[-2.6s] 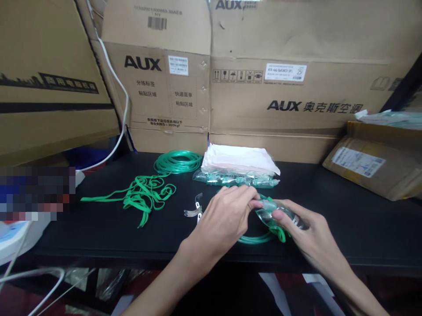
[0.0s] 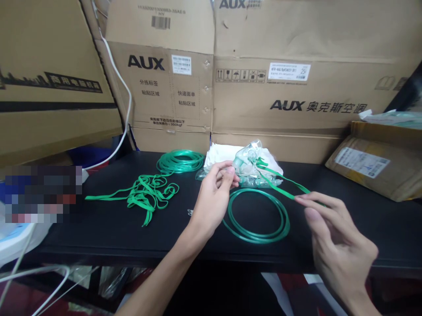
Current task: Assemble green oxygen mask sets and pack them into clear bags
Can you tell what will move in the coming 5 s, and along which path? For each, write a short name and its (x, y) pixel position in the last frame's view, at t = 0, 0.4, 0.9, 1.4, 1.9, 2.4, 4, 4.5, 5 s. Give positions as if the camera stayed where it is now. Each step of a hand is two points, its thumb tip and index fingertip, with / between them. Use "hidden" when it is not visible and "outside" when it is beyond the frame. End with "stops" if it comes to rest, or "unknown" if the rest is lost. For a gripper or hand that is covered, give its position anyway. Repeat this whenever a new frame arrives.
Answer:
clear green oxygen mask with elastic strap: (251, 162) (252, 163) (251, 160) (285, 200) (306, 230) (306, 230) hidden hidden (300, 222)
coiled green oxygen tube: (257, 216) (259, 216) (257, 216) (262, 224) (261, 221) (267, 215) hidden hidden (284, 276)
left hand: (234, 169)/(236, 165) (236, 171)/(238, 168) (240, 172)/(240, 168) (264, 206)/(270, 203) (252, 208)/(266, 213) (248, 203)/(267, 207) unknown
right hand: (303, 210)/(298, 204) (314, 196)/(322, 185) (291, 215)/(278, 207) (286, 211)/(275, 208) (277, 195)/(266, 200) (268, 245)/(244, 235) unknown

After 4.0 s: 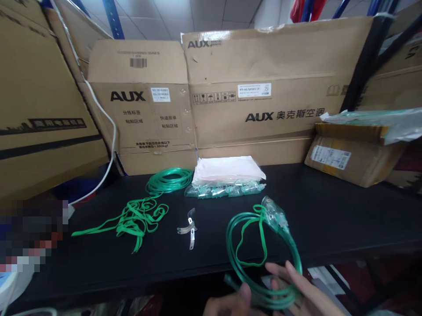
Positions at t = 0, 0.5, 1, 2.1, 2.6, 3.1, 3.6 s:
clear green oxygen mask with elastic strap: hidden hidden (273, 224) (268, 232) (276, 210) (285, 188) (291, 192)
coiled green oxygen tube: hidden hidden (271, 278) (274, 283) (283, 256) (292, 228) (297, 224)

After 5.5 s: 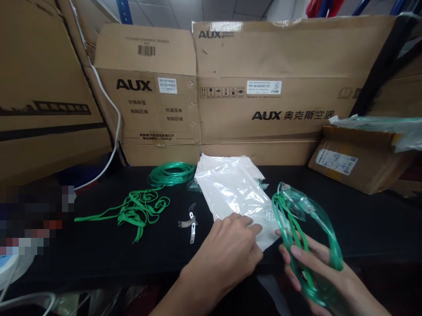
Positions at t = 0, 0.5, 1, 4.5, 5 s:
clear green oxygen mask with elastic strap: (292, 201) (282, 215) (271, 230) (264, 173) (264, 173)
coiled green oxygen tube: (309, 246) (301, 254) (294, 262) (269, 175) (269, 175)
clear bag with white backing: (239, 200) (246, 208) (248, 205) (276, 180) (276, 180)
clear green oxygen mask without strap: hidden hidden hidden (260, 187) (290, 169)
left hand: (252, 242)/(256, 243) (251, 209)/(253, 221) (269, 227)/(275, 220) unknown

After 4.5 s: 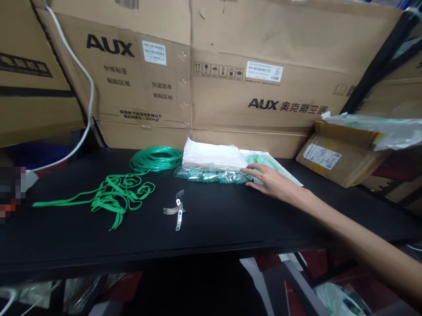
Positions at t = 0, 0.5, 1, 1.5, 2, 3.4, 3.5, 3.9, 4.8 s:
clear green oxygen mask without strap: (249, 177) (280, 161) (286, 171) (230, 214) (221, 209) (222, 193) (223, 189) (215, 189) (220, 189)
metal nose clip strip: (179, 220) (179, 220) (178, 220) (178, 219) (170, 213) (210, 181) (213, 176) (218, 179) (227, 190)
right hand: (246, 184)/(239, 173) (275, 165)/(272, 160) (285, 166)/(283, 174) (230, 222)/(227, 209) (222, 214)/(219, 195) (218, 200)/(215, 186) (216, 198)/(215, 183) (218, 183)/(217, 179) (228, 183)/(234, 191)

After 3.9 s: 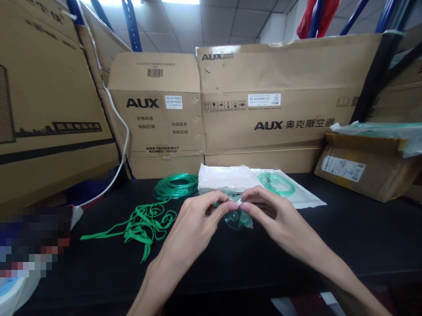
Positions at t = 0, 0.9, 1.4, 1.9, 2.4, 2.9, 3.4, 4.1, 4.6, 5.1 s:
clear green oxygen mask without strap: (238, 214) (243, 216) (245, 215) (242, 217) (241, 210) (242, 207) (244, 206) (245, 206) (245, 214) (249, 212)
metal nose clip strip: (239, 203) (249, 215) (247, 208) (245, 204) (244, 203) (244, 205) (250, 206) (251, 207) (253, 219) (251, 223)
left hand: (236, 203)/(233, 214) (248, 221)/(243, 225) (243, 211)/(239, 219) (240, 207)/(243, 208) (240, 207)/(245, 203) (238, 207)/(246, 204) (243, 210)/(247, 209) (242, 212)/(245, 214) (256, 233)/(250, 207) (250, 228)/(247, 228)
right hand: (240, 209)/(238, 204) (250, 210)/(257, 217) (247, 210)/(249, 204) (244, 216)/(239, 207) (243, 217)/(247, 207) (245, 210)/(249, 206) (248, 217)/(253, 212) (249, 220)/(253, 214) (252, 227)/(258, 220) (248, 234)/(253, 230)

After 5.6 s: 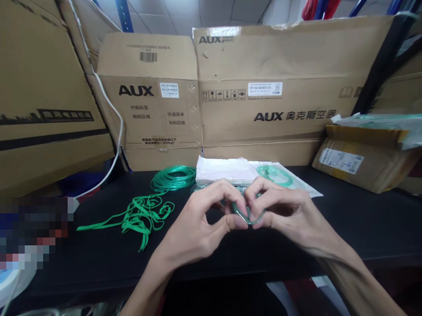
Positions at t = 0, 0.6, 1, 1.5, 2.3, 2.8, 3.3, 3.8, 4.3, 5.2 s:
clear green oxygen mask without strap: (248, 209) (251, 211) (247, 214) (250, 211) (250, 219) (250, 219) (247, 219) (245, 216) (248, 210) (252, 216)
metal nose clip strip: (249, 221) (254, 224) (250, 227) (255, 227) (252, 234) (252, 232) (251, 233) (246, 228) (248, 222) hidden
left hand: (249, 216)/(246, 218) (246, 211)/(252, 220) (242, 212)/(247, 223) (250, 217)/(248, 207) (243, 213)/(246, 225) (244, 218)/(247, 227) (248, 222)/(247, 230) (245, 222)/(243, 229) (255, 230)/(247, 224) (246, 202)/(240, 227)
right hand: (248, 225)/(252, 227) (249, 221)/(257, 229) (246, 223)/(252, 231) (250, 223)/(257, 229) (248, 241)/(251, 235) (251, 238)/(250, 236) (250, 240)/(253, 243) (248, 241)/(248, 232) (248, 223)/(249, 207) (256, 225)/(244, 204)

